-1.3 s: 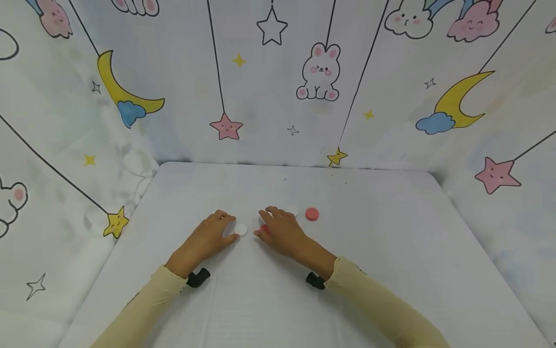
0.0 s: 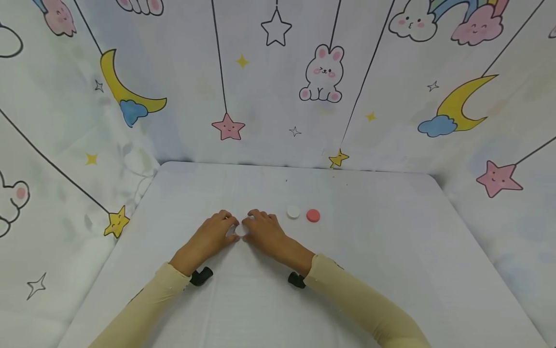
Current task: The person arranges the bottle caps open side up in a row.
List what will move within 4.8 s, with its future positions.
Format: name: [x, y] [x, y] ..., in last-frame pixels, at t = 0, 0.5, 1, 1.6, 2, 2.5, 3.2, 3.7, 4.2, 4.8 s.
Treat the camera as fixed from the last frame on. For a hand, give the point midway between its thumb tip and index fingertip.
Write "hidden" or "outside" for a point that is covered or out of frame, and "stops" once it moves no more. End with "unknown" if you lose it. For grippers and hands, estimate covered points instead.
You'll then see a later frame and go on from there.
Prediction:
right hand: [243, 232] [242, 232] [242, 227] [242, 226] [242, 219] [243, 217] [244, 228] [245, 230] [245, 230] [246, 225]

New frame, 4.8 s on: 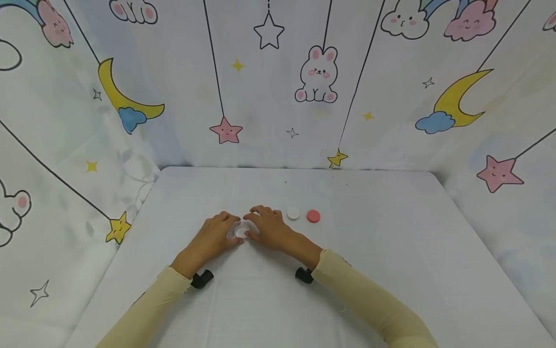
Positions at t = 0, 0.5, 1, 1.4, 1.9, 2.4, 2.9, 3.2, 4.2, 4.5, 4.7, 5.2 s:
left hand: [242, 232] [254, 232] [263, 235] [266, 236] [267, 237] [267, 237] [266, 237] [264, 233] [265, 230] [266, 231] [266, 232] [268, 235]
right hand: [245, 227] [261, 223] [269, 230] [271, 233] [270, 236] [270, 236] [270, 236] [270, 230] [267, 225] [267, 226] [268, 228] [270, 230]

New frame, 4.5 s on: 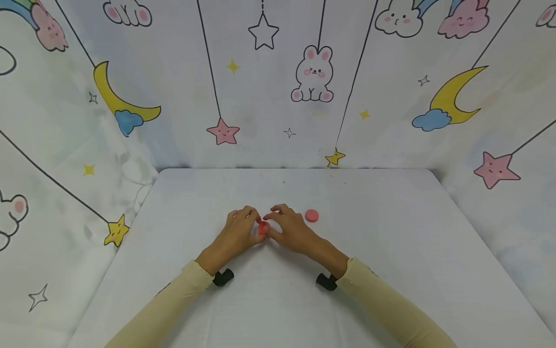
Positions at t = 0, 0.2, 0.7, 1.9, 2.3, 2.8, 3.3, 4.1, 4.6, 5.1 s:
left hand: [264, 231] [265, 232] [266, 235] [266, 236] [270, 225] [285, 214] [290, 215] stops
right hand: [265, 226] [266, 228] [268, 230] [268, 232] [275, 220] [293, 214] [297, 215] [294, 215] [293, 215] [295, 211]

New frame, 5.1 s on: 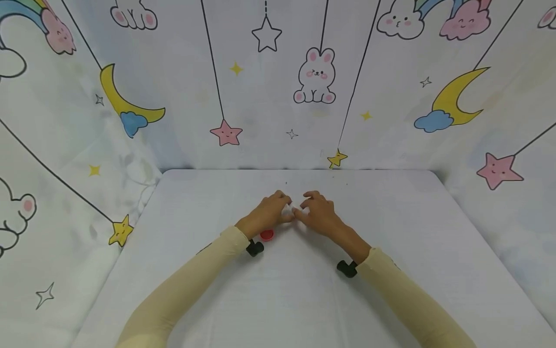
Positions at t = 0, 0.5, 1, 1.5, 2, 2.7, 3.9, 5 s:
white bottle cap: [293, 208] [292, 206] [291, 215] [291, 226] [291, 231] stops
left hand: [295, 213] [296, 210] [292, 220] [291, 230] [292, 233] [292, 236] [301, 221] [313, 216]
right hand: [298, 211] [298, 207] [296, 212] [295, 227] [295, 232] [296, 235] [306, 221] [318, 218]

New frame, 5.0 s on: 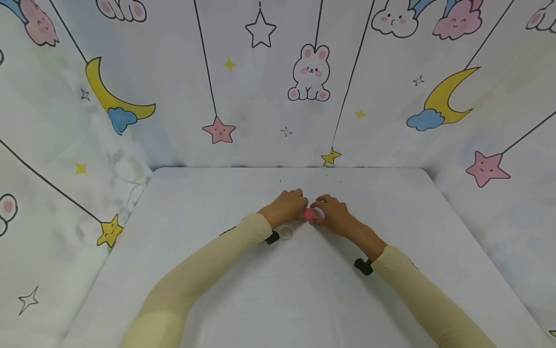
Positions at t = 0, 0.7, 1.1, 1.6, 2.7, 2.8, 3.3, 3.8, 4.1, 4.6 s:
red bottle cap: [310, 214] [310, 214] [309, 214] [309, 211] [309, 205] [309, 206] [308, 215] [309, 225] [310, 229] [311, 230]
left hand: [307, 215] [310, 215] [309, 215] [306, 212] [311, 211] [311, 211] [307, 217] [311, 227] [311, 231] [311, 233]
right hand: [313, 216] [311, 215] [311, 216] [312, 214] [312, 203] [311, 204] [313, 216] [315, 226] [315, 229] [316, 231]

